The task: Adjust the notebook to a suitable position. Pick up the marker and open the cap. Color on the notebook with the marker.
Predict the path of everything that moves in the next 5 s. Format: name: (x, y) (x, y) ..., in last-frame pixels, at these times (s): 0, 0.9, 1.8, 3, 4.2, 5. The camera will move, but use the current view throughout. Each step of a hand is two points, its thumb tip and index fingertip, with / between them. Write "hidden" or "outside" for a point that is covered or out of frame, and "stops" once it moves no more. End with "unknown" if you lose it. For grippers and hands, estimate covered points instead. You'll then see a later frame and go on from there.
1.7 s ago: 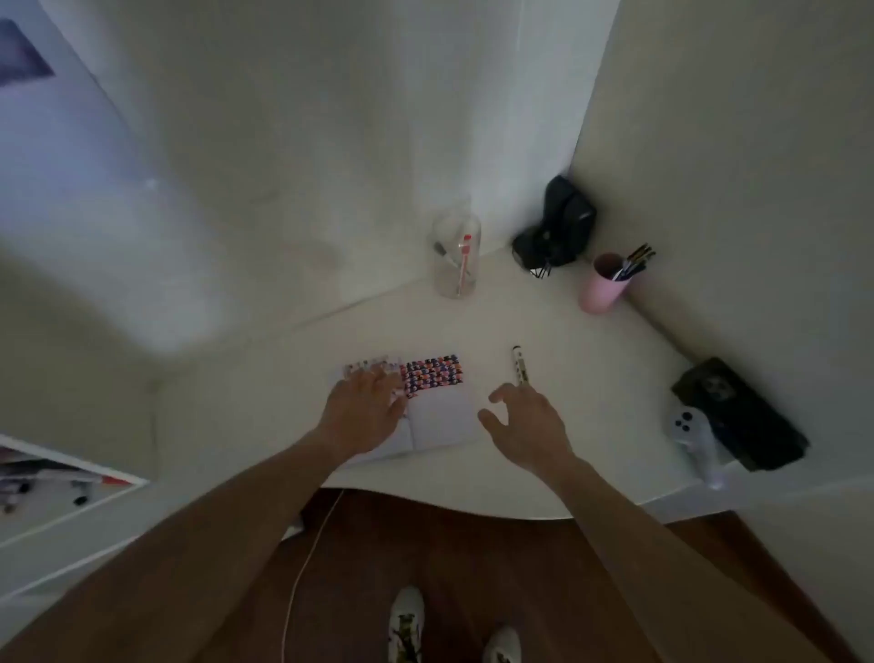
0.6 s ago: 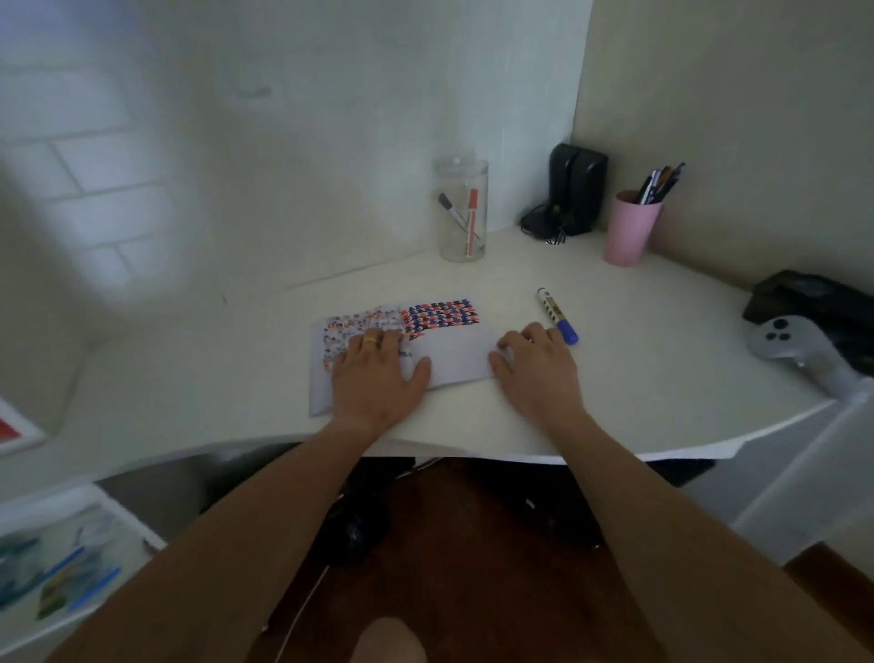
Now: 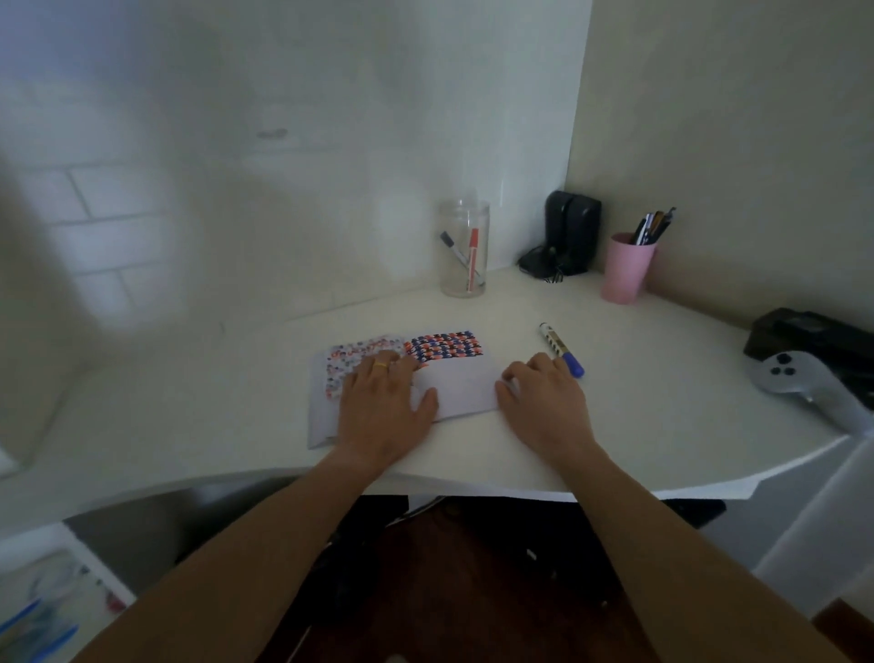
blue marker with white barrel: (560, 349) (510, 316) (463, 314) (467, 299) (481, 336) (480, 342)
blue marker cap: (574, 365) hidden (435, 332) (428, 309) (408, 343) (408, 345)
left hand: (429, 395)/(410, 378) (420, 393)/(420, 389) (419, 305)/(419, 313) (428, 327)/(417, 320) (418, 343)/(421, 343) (418, 344)/(422, 345)
right hand: (506, 381)/(511, 382) (532, 335)/(513, 307) (446, 310)/(447, 315) (445, 286)/(439, 304) (440, 341)/(443, 343) (443, 347)/(446, 351)

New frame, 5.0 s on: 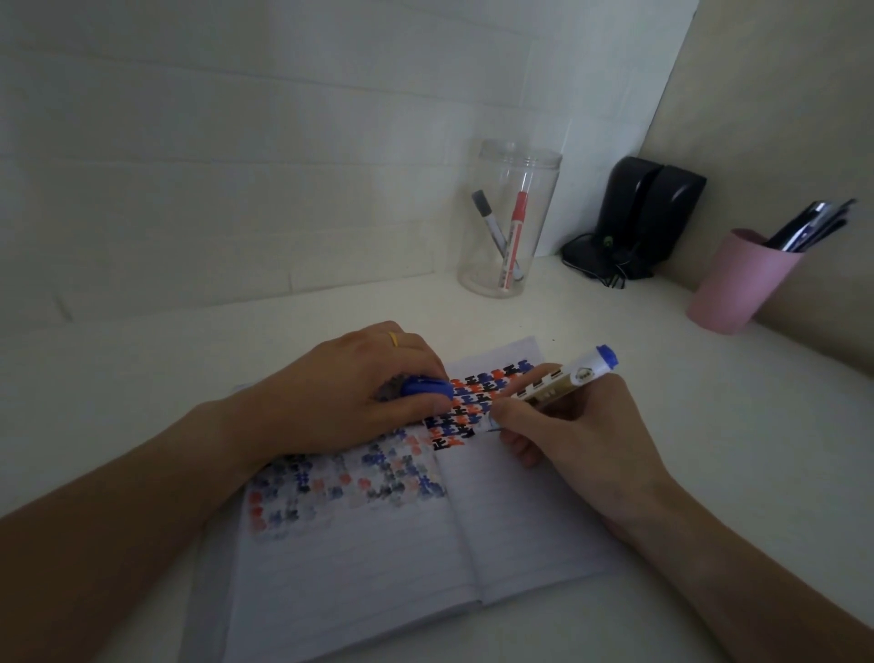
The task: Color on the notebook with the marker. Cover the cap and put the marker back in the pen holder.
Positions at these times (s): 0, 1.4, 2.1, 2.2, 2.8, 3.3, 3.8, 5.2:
blue marker with white barrel: (549, 390) (552, 391) (562, 353) (554, 340) (539, 352) (525, 359) (531, 365) (572, 61)
blue marker cap: (426, 390) (427, 389) (426, 380) (409, 346) (426, 343) (445, 348) (448, 354) (608, 26)
left hand: (452, 398)/(451, 390) (452, 398)/(451, 390) (453, 388)/(450, 380) (429, 354)/(434, 350) (421, 355)/(442, 330) (438, 359)/(452, 332) (445, 355)/(459, 350) (409, 334)/(407, 318)
right hand: (498, 406)/(501, 411) (500, 412)/(503, 413) (545, 347)/(530, 334) (537, 337)/(519, 330) (539, 353)/(528, 344) (534, 367)/(516, 352) (528, 375)/(517, 357) (591, 63)/outside

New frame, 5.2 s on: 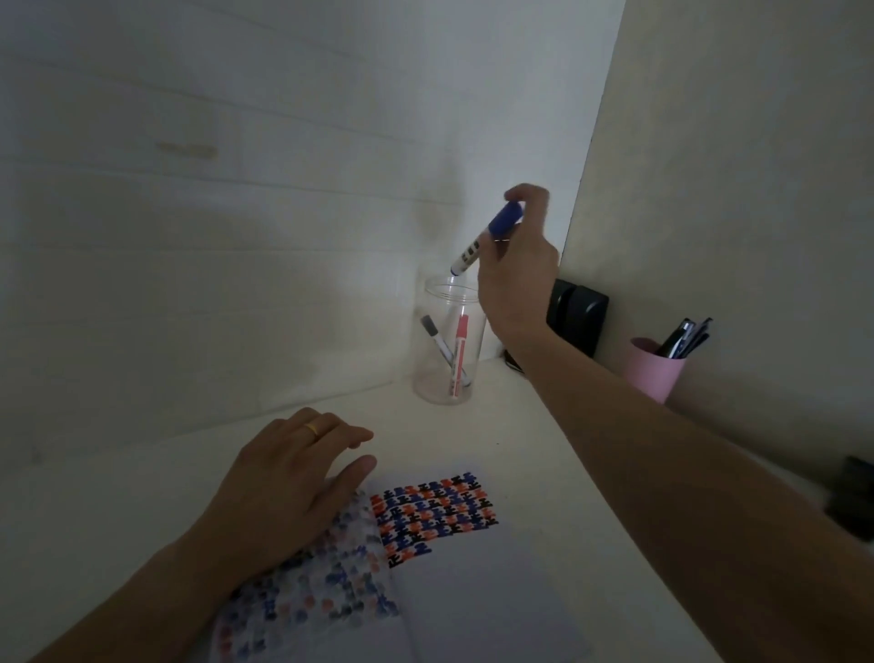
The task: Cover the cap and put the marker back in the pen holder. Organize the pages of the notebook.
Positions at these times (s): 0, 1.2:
blue marker with white barrel: (483, 241) (450, 368)
blue marker cap: (505, 219) (471, 343)
left hand: (366, 459)/(365, 441) (389, 492)/(394, 474)
right hand: (496, 242)/(509, 204) (461, 470)/(454, 447)

